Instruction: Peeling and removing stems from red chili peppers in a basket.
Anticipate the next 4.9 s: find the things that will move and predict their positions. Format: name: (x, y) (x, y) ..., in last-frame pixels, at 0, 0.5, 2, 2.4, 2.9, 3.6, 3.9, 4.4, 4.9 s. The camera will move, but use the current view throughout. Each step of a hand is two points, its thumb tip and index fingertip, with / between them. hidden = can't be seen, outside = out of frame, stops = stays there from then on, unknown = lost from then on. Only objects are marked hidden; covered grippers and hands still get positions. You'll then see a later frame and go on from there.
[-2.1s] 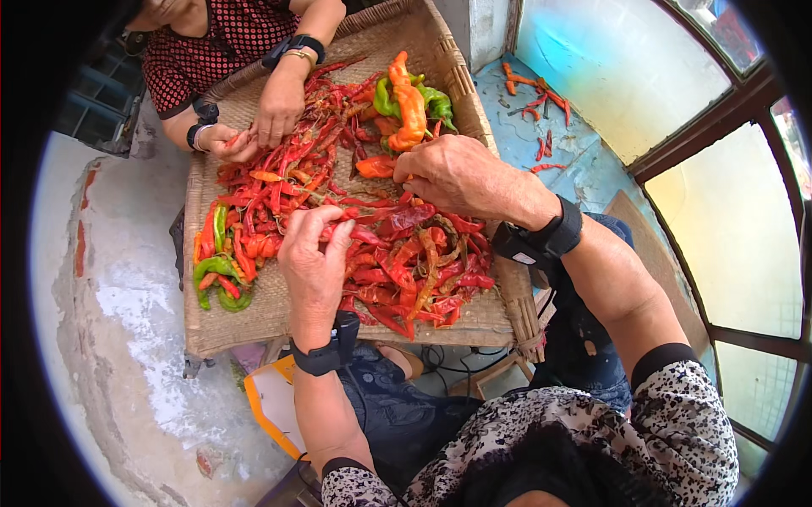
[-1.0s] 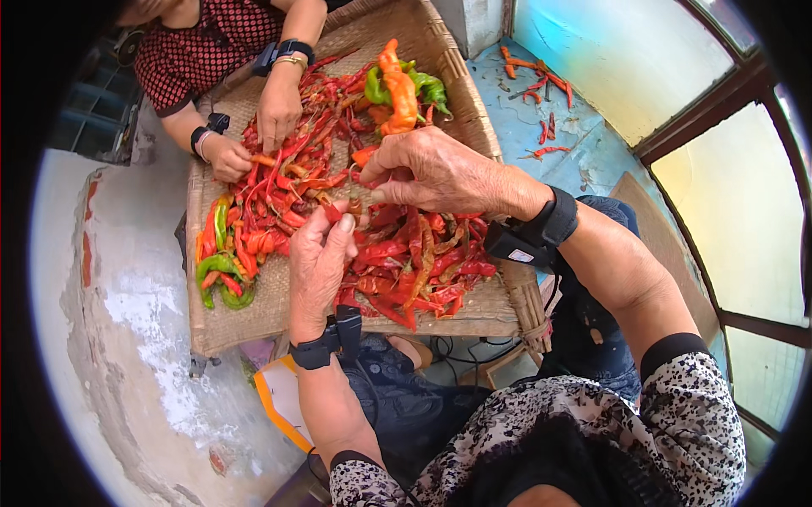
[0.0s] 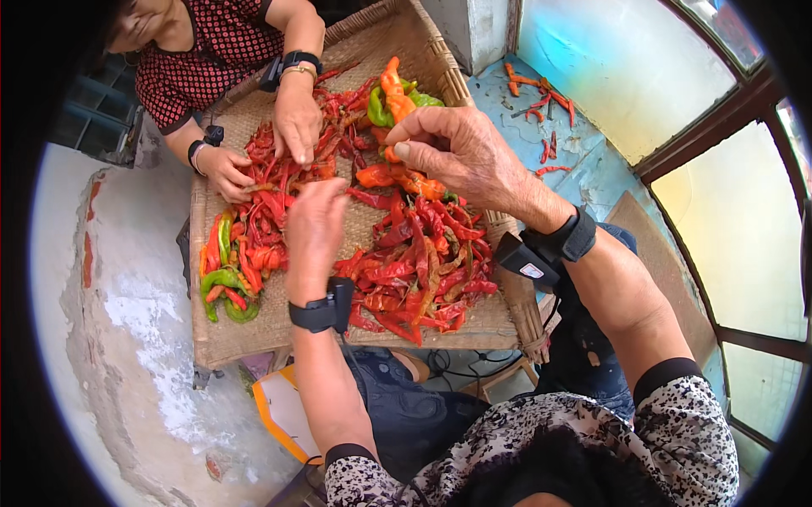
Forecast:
left hand: (344, 199)/(341, 185) (356, 217)/(355, 211) (278, 202)/(271, 191) (391, 215)/(393, 198) (381, 224)/(377, 212) (412, 186)/(410, 167) (391, 196)/(394, 186) (269, 195)/(256, 178) (358, 223)/(353, 212)
right hand: (402, 147)/(401, 143) (401, 170)/(398, 158) (408, 175)/(406, 170) (417, 141)/(419, 136) (378, 204)/(384, 196) (437, 81)/(438, 97) (410, 157)/(407, 142) (407, 157)/(403, 152) (413, 160)/(413, 157)

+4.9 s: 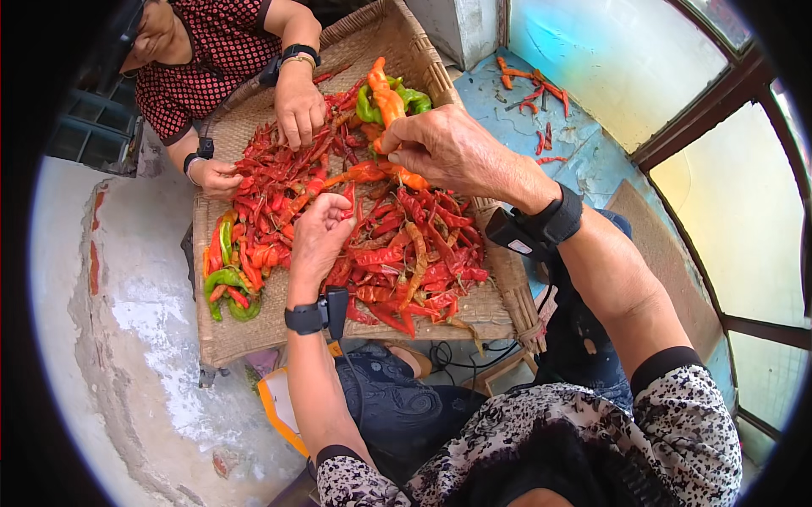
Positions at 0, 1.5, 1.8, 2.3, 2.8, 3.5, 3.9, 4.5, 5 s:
long red chili pepper: hidden hidden hidden (360, 202) (316, 204) hidden hidden hidden hidden
left hand: (353, 220)/(348, 209) (333, 219)/(338, 216) (288, 198)/(278, 187) (353, 210)/(351, 192) (281, 205)/(275, 196) (367, 217)/(377, 201) (361, 204)/(369, 194) (370, 215)/(363, 202) (350, 224)/(343, 216)
right hand: (398, 155)/(399, 152) (365, 241)/(361, 225) (373, 167)/(374, 163) (379, 159)/(377, 156) (366, 210)/(364, 201) (376, 152)/(378, 149) (377, 162)/(376, 156) (368, 190)/(368, 174) (352, 199)/(363, 195)

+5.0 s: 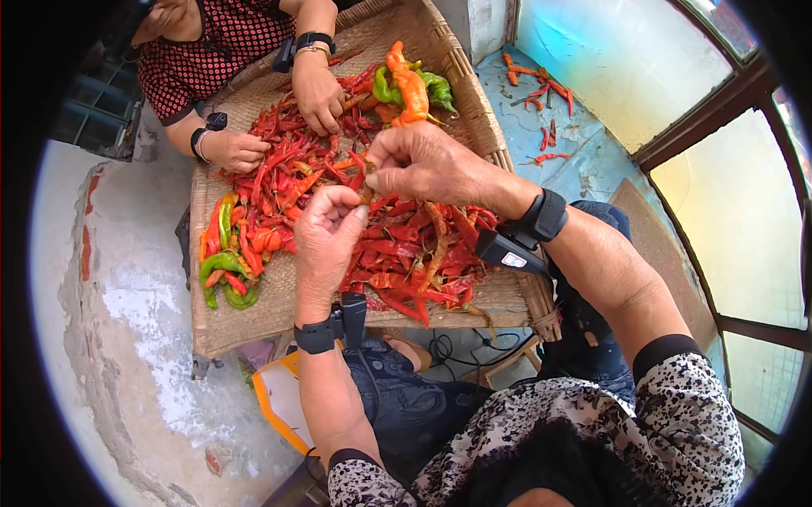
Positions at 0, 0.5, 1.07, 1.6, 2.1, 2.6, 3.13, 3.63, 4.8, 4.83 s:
red chili pepper: hidden (375, 178) (372, 202) (330, 203) hidden hidden hidden hidden hidden hidden
red chili pepper: hidden hidden hidden hidden hidden (388, 211) (380, 178) hidden hidden hidden
left hand: (361, 208)/(354, 199) (352, 197)/(344, 175) (357, 220)/(349, 197) (348, 203)/(317, 166) (276, 198)/(255, 185) (379, 221)/(374, 224) (384, 212)/(388, 212) (308, 196)/(285, 185) (363, 198)/(367, 199) (367, 199)/(370, 199)
right hand: (367, 181)/(378, 178) (382, 153)/(391, 157) (377, 209)/(364, 182) (358, 228)/(364, 205) (389, 166)/(385, 156) (398, 176)/(400, 168) (372, 194)/(386, 204) (386, 162)/(381, 159) (371, 206)/(388, 221) (372, 213)/(392, 226)

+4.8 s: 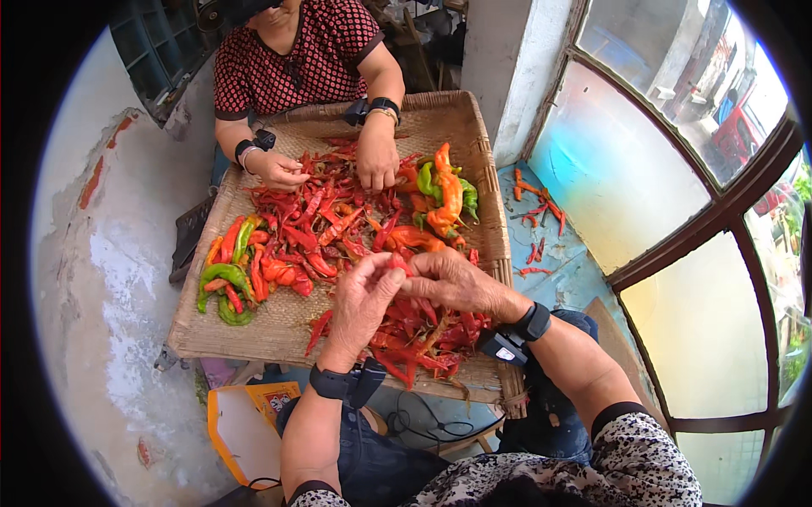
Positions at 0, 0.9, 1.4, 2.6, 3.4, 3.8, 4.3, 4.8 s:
left hand: (400, 267)/(398, 268) (307, 239)/(301, 226) (353, 279)/(348, 270) (340, 236)/(343, 235) (366, 258)/(363, 250) (281, 230)/(276, 219) (361, 275)/(354, 272) (320, 265)/(309, 262)
right hand: (400, 280)/(411, 295) (425, 247)/(421, 257) (427, 251)/(427, 259) (405, 270)/(404, 253) (394, 285)/(393, 261) (392, 269)/(394, 273) (426, 242)/(426, 243) (443, 251)/(442, 248)

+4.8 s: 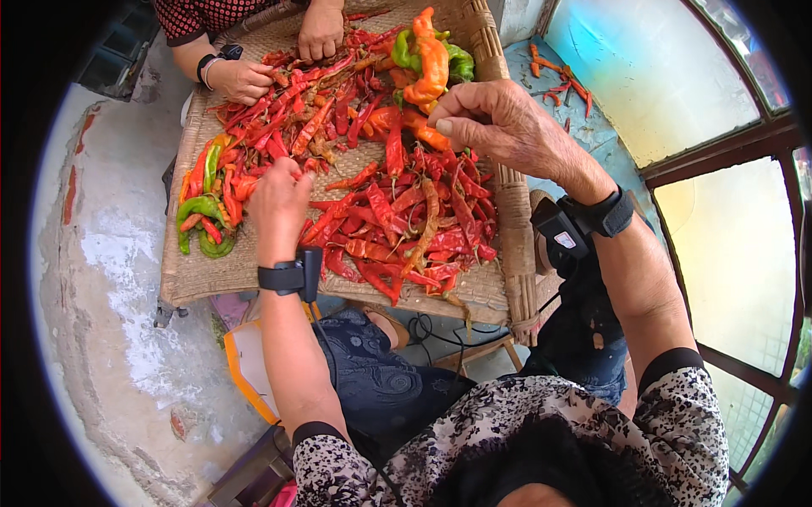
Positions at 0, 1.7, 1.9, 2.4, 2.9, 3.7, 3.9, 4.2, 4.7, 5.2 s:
long red chili pepper: hidden (332, 198) (326, 190) (382, 121) (265, 131) hidden hidden hidden hidden hidden
slender red chili pepper: hidden hidden hidden hidden hidden (332, 168) (318, 153) hidden hidden hidden
left hand: (303, 171)/(290, 170) (313, 195)/(309, 193) (317, 194)/(313, 183) (374, 169)/(357, 137) (267, 152)/(256, 138) (333, 161)/(339, 154) (302, 146)/(308, 140) (327, 168)/(319, 153) (317, 147)/(320, 142) (333, 197)/(336, 189)
right hand: (438, 126)/(438, 124) (416, 157)/(417, 151) (413, 166)/(408, 152) (377, 165)/(387, 162) (411, 90)/(410, 103) (381, 189)/(381, 166) (385, 194)/(384, 181) (393, 158)/(393, 149) (383, 187)/(384, 164) (389, 169)/(387, 155)

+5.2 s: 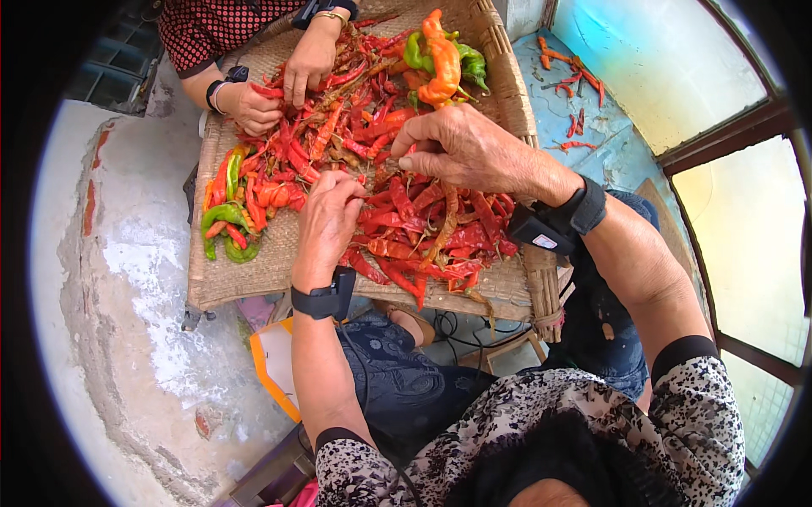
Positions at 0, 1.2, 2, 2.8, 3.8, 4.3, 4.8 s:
left hand: (352, 196)/(355, 188) (348, 158)/(348, 159) (361, 189)/(352, 185) (293, 161)/(289, 152) (383, 180)/(374, 174) (309, 210)/(305, 186) (335, 229)/(339, 216)
right hand: (404, 165)/(402, 153) (412, 194)/(417, 182) (426, 173)/(415, 160) (412, 203)/(411, 196) (395, 205)/(404, 181) (409, 175)/(418, 176) (412, 179)/(418, 174)

